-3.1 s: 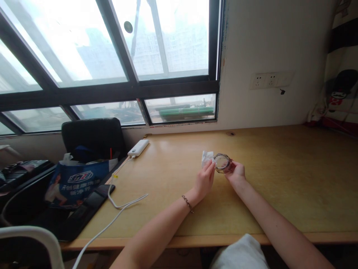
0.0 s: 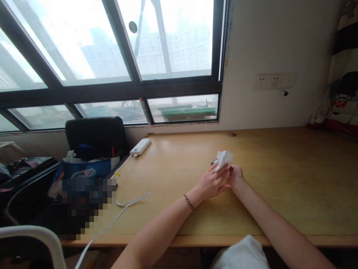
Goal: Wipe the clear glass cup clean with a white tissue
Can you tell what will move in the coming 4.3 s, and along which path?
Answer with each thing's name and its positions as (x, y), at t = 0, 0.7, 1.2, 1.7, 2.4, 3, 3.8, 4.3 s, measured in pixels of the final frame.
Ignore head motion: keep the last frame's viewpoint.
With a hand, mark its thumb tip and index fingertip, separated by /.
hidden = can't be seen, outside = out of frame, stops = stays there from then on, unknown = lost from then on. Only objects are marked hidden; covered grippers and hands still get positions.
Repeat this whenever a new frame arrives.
clear glass cup: (220, 167) (227, 162) (222, 162) (216, 161) (213, 159) (252, 147) (263, 148) (262, 148)
white tissue: (223, 160) (213, 164) (219, 168) (216, 166) (212, 163) (213, 162) (217, 167) (217, 168)
left hand: (231, 189)/(231, 170) (217, 167)/(223, 163) (215, 164)/(224, 168) (211, 163)/(213, 164) stops
right hand: (226, 165)/(227, 162) (236, 159)/(238, 158) (223, 162)/(222, 160) (214, 166)/(212, 163) (214, 169)/(214, 165) (250, 153)/(251, 151) (264, 152)/(264, 149) (266, 153)/(263, 148)

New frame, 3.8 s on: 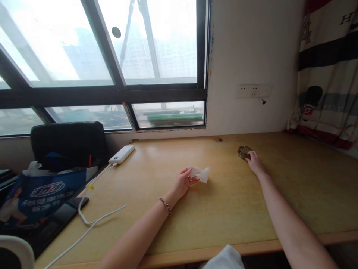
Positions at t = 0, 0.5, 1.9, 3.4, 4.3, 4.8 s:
white tissue: (200, 175) (200, 175) (204, 171) (200, 173) (203, 175) (210, 175)
left hand: (192, 170)/(194, 169) (192, 170)/(194, 170) (198, 178)/(200, 174) (196, 173)/(197, 175) (193, 179)/(195, 177) (193, 176)/(195, 176)
right hand: (246, 157)/(246, 155) (248, 158)/(246, 153) (213, 167)/(212, 166) (208, 172)/(207, 173) (215, 171)/(213, 172) (213, 169)/(217, 166)

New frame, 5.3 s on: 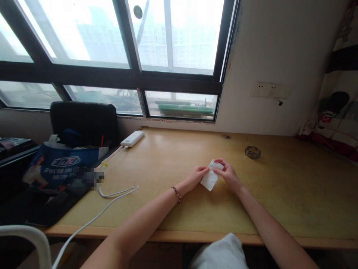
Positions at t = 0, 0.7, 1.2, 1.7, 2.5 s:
white tissue: (211, 175) (208, 170) (212, 170) (221, 167) (211, 179)
right hand: (215, 170)/(216, 162) (215, 170)/(208, 167) (217, 166)/(210, 161) (232, 157)/(225, 155) (222, 161)/(210, 164)

